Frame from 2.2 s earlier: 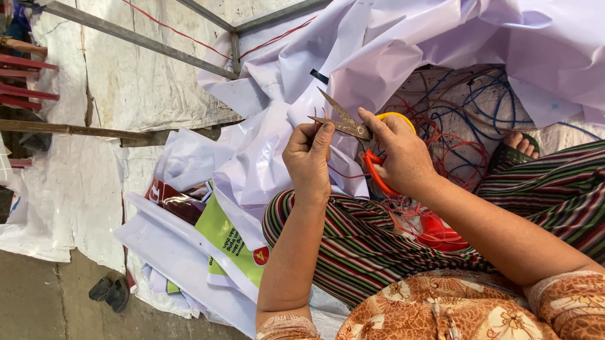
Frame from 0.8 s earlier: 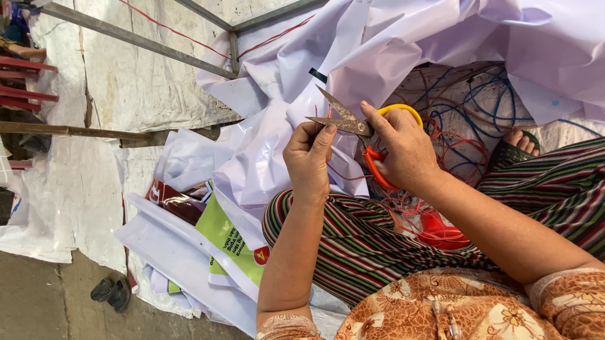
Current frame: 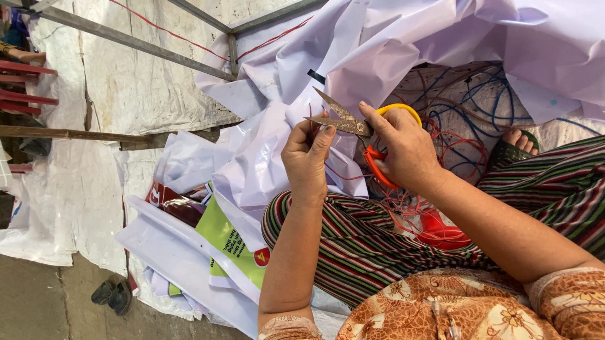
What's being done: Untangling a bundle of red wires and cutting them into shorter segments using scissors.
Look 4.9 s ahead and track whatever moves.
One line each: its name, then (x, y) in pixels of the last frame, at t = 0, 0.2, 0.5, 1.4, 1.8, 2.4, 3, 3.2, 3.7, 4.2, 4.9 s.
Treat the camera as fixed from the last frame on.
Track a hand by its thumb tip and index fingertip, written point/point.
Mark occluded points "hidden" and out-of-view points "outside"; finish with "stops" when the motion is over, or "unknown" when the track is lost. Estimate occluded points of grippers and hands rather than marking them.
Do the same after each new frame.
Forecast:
scissors with orange and yellow handles: (366, 130) (365, 129) (363, 133) (366, 133) (366, 139) (373, 131) (365, 132) (365, 132) (379, 137) (400, 103) (415, 98)
thin red wire: (337, 175) (337, 175) (336, 171) (336, 169) (335, 169) (333, 172) (333, 172) (335, 173) (335, 176) (357, 189) (370, 174)
left hand: (334, 126)/(327, 125) (334, 126)/(329, 121) (334, 126)/(329, 128) (325, 127)/(327, 127) (323, 128)/(326, 126) (320, 126)/(324, 117) (326, 127)/(325, 120) (329, 129)/(329, 127) (327, 132)/(329, 133) (348, 138)/(353, 139) (367, 146)/(364, 131)
right hand: (371, 151)/(363, 104) (373, 150)/(363, 104) (369, 152)/(359, 110) (372, 144)/(362, 111) (360, 152)/(353, 122) (366, 156)/(360, 123) (367, 151)/(360, 107) (366, 148)/(360, 109) (368, 147)/(364, 113) (383, 135)/(384, 91) (390, 127)/(394, 80)

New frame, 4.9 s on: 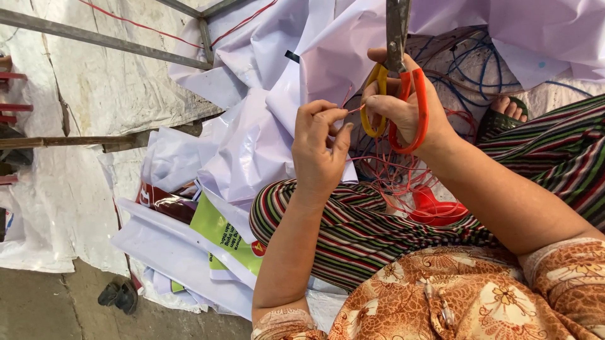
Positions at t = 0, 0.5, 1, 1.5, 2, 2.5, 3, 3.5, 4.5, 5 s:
scissors with orange and yellow handles: (395, 71) (390, 73) (345, 108) (348, 109) (350, 108) (348, 110) (347, 111) (347, 109) (348, 120) (353, 114)
thin red wire: (354, 158) (340, 177) (318, 166) (320, 170) (321, 171) (320, 166) (322, 171) (319, 168) stops
left hand: (348, 128)/(343, 113) (329, 116)/(329, 110) (292, 109)/(295, 102) (312, 114)/(304, 104) (311, 114)/(305, 116) (297, 110)/(299, 96) (307, 115)/(304, 109) (304, 114)/(301, 110) (295, 123)/(297, 108) (301, 118)/(302, 98)
right hand: (371, 105)/(371, 53) (361, 114)/(366, 56) (354, 137)/(339, 85) (360, 129)/(341, 82) (362, 128)/(340, 79) (360, 132)/(338, 81) (359, 125)/(338, 81) (359, 131)/(340, 82) (347, 138)/(333, 101) (340, 153)/(331, 86)

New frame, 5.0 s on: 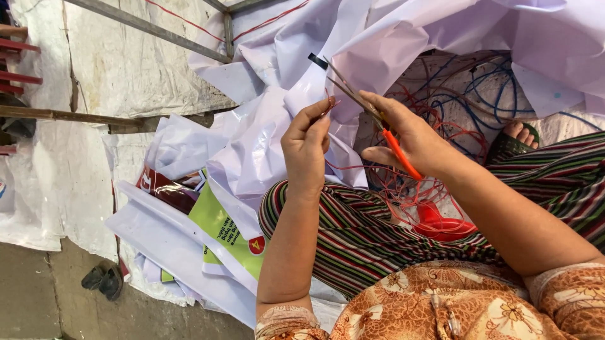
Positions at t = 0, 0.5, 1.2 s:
scissors with orange and yellow handles: (378, 121) (370, 120) (432, 136)
thin red wire: (338, 168) (351, 170) (378, 151)
left hand: (327, 119)/(331, 99) (337, 119)/(341, 106) (360, 118)/(365, 109)
right hand: (359, 158)/(359, 92) (382, 147)/(385, 105) (414, 151)/(418, 126)

